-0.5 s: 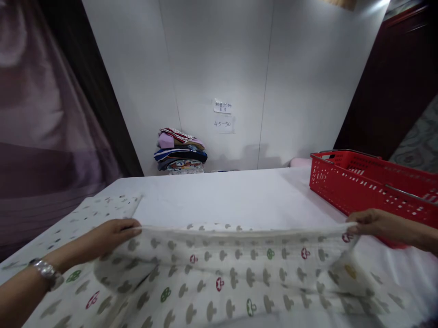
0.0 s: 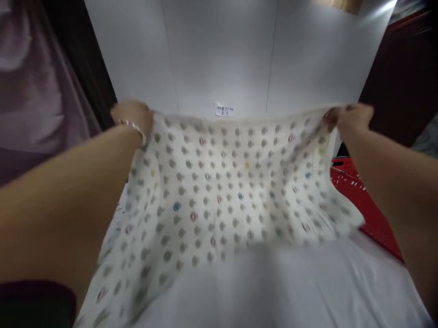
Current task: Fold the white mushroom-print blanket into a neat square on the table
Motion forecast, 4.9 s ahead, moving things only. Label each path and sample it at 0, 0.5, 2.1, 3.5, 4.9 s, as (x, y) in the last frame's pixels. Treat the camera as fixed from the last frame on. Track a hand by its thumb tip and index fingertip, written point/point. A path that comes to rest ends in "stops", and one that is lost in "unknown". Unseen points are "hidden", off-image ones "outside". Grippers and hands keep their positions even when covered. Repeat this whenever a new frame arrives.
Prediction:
white mushroom-print blanket: (229, 224) (227, 175) (210, 231) (212, 220) (209, 220)

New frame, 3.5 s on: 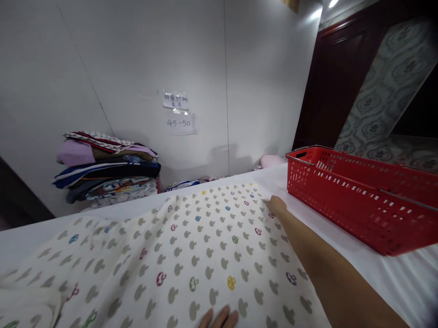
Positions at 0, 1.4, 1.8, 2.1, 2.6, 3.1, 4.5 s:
white mushroom-print blanket: (168, 260) (164, 259) (163, 263) (166, 257) (162, 270) (158, 281) (161, 271)
right hand: (267, 201)/(271, 202) (261, 190)/(265, 191) (261, 189)/(264, 190) (266, 197)/(271, 198) (298, 235)/(300, 230) (302, 232)/(302, 231) (290, 221)/(292, 219)

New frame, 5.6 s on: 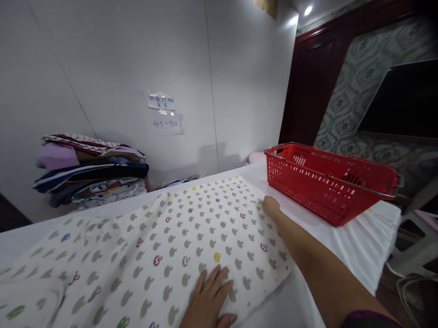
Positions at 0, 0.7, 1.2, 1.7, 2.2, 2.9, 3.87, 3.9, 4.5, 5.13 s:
white mushroom-print blanket: (156, 251) (161, 249) (158, 253) (156, 265) (161, 258) (159, 257) (141, 287) (142, 287) (148, 276) (149, 290)
left hand: (229, 318)/(234, 284) (238, 321)/(243, 284) (245, 325)/(247, 284) outside/(255, 290) outside/(257, 291) outside/(258, 290) (246, 325)/(245, 286) (245, 326)/(245, 286) (233, 309)/(232, 275) (234, 313)/(234, 277)
right hand: (265, 203)/(265, 203) (265, 203)/(268, 203) (275, 213)/(278, 212) (286, 227)/(288, 226) (281, 218)/(283, 219) (282, 218)/(285, 218) unknown

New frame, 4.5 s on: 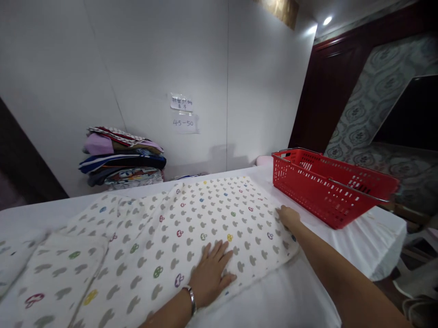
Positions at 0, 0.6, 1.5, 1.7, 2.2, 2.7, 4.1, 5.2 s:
white mushroom-print blanket: (173, 235) (174, 244) (174, 244) (174, 244) (187, 246) (175, 248) (147, 250) (151, 247)
left hand: (233, 276)/(234, 253) (234, 279)/(235, 255) (237, 283)/(235, 255) (218, 274)/(218, 248) (96, 277)/(86, 274) (56, 289)/(68, 284) (28, 292)/(48, 279) (49, 288)/(65, 272)

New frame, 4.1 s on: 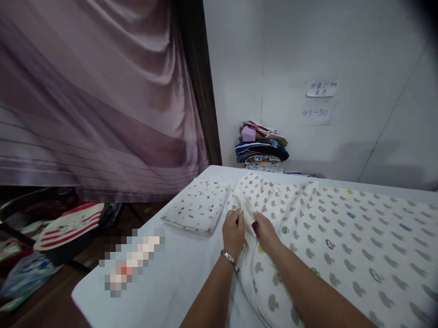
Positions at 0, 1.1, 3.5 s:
white mushroom-print blanket: (328, 241) (333, 242) (317, 260)
left hand: (243, 215)/(247, 213) (249, 220)/(253, 214) (184, 227)/(183, 234)
right hand: (254, 213)/(250, 215) (250, 215)/(244, 206) outside/(282, 325)

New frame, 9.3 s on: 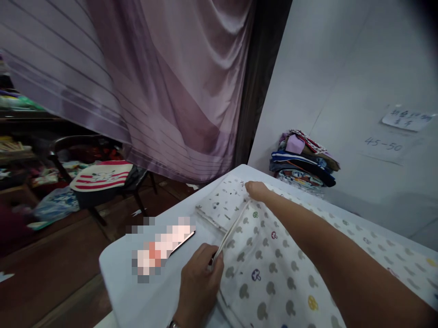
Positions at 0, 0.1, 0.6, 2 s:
right hand: (251, 192)/(247, 191) (251, 194)/(247, 194) (255, 198)/(251, 198) (255, 203)/(254, 203)

